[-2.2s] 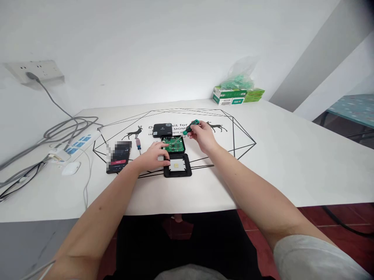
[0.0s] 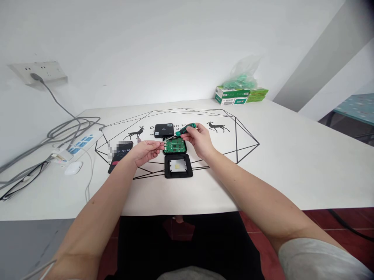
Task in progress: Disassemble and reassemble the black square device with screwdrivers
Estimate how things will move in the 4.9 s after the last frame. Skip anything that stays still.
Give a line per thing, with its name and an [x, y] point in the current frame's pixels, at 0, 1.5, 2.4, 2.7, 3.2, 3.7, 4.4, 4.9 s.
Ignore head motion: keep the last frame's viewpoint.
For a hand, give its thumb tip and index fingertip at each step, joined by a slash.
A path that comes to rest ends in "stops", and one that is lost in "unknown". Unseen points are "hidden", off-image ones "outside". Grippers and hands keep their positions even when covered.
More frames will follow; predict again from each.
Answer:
green and black screwdriver: [182, 131] [171, 141] [175, 137] [173, 139] [174, 139] stops
left hand: [162, 144]/[163, 145] [169, 161]/[171, 164] [170, 159]/[170, 161] [171, 161]/[171, 164] [170, 161]/[171, 164] [168, 159]/[171, 161] [169, 158]/[170, 151] [169, 159]/[171, 151]
right hand: [184, 126]/[189, 129] [175, 145]/[165, 131] [177, 140]/[173, 125] [175, 142]/[169, 128] [174, 142]/[171, 128] [175, 141]/[173, 129] stops

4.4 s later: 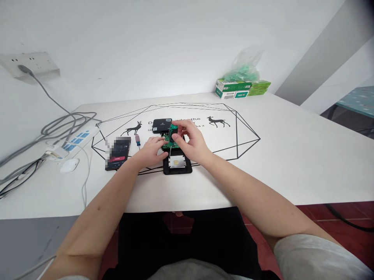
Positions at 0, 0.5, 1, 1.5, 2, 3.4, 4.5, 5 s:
left hand: [167, 154]/[169, 147] [167, 156]/[170, 147] [168, 155]/[169, 149] [168, 156]/[170, 146] [169, 159]/[167, 143] [169, 162]/[162, 133] [169, 163]/[165, 135] [170, 162]/[163, 136]
right hand: [174, 135]/[170, 125] [175, 136]/[171, 126] [180, 134]/[169, 128] [172, 137]/[174, 127] [174, 134]/[170, 123] [176, 133]/[170, 124] [176, 138]/[173, 133] [179, 131]/[171, 125]

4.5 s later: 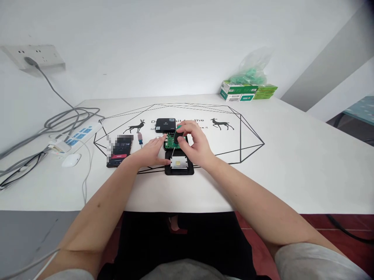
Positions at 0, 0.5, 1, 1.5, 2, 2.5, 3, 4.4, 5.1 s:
green and black screwdriver: [177, 137] [178, 136] [181, 135] [180, 135] [180, 136] [177, 138] [179, 136] [180, 132] [188, 129]
left hand: [171, 162]/[167, 135] [171, 162]/[166, 135] [170, 162]/[166, 135] [170, 162]/[169, 135] [170, 162]/[169, 134] [170, 162]/[168, 135] [157, 145]/[160, 130] [153, 140]/[157, 135] [166, 149]/[167, 145]
right hand: [179, 138]/[177, 133] [183, 131]/[175, 125] [178, 135]/[180, 126] [178, 136]/[176, 127] [176, 137]/[181, 130] [177, 138]/[177, 130] [179, 135]/[184, 128] [180, 132]/[182, 127] [193, 121]/[196, 120]

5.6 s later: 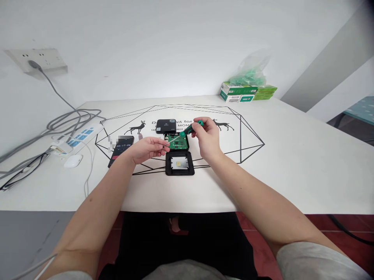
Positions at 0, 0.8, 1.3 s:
left hand: [166, 149]/[167, 145] [166, 147]/[167, 143] [169, 157]/[174, 146]
right hand: [191, 122]/[195, 122] [190, 126]/[190, 116] [191, 124]/[190, 113]

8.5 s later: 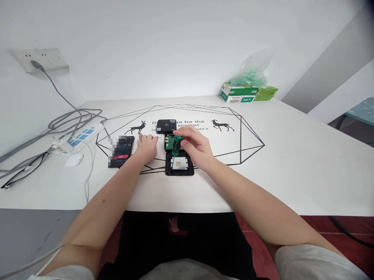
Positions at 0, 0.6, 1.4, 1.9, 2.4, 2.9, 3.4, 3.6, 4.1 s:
green and black screwdriver: [176, 147] [177, 145] [176, 147] [177, 145] [175, 146] [175, 145] [182, 136] [196, 125] [196, 126]
left hand: [153, 145]/[158, 140] [153, 145]/[158, 142] [152, 143]/[158, 141] [152, 142]/[155, 145] [156, 142]/[158, 145] [156, 141]/[158, 144] [166, 137]/[164, 143] [172, 138]/[168, 147] [175, 141]/[168, 150]
right hand: [181, 140]/[172, 136] [170, 149]/[177, 136] [173, 149]/[176, 140] [173, 146]/[181, 138] [177, 148]/[176, 139] [172, 146]/[175, 135] [179, 139]/[187, 120] [196, 128]/[209, 108] [197, 127]/[209, 110]

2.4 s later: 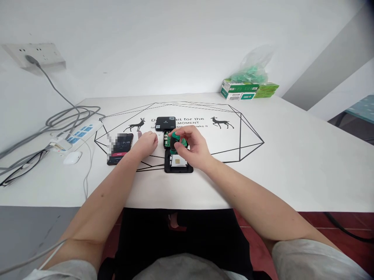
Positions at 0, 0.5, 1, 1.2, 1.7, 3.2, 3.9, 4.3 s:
green and black screwdriver: [174, 144] [174, 142] [180, 134] [195, 123] [195, 123] [193, 123] [192, 126] [188, 135]
left hand: [155, 139]/[157, 143] [155, 139]/[157, 141] [165, 135]/[163, 140] [171, 136]/[167, 144] [174, 139]/[167, 148] [176, 140]/[167, 149] [178, 143]/[176, 148] [170, 145]/[170, 140]
right hand: [175, 145]/[175, 136] [171, 144]/[174, 132] [177, 137]/[186, 118] [195, 125]/[209, 104] [196, 125]/[208, 107] [193, 123]/[202, 108] [194, 126]/[195, 109] [187, 137]/[180, 125]

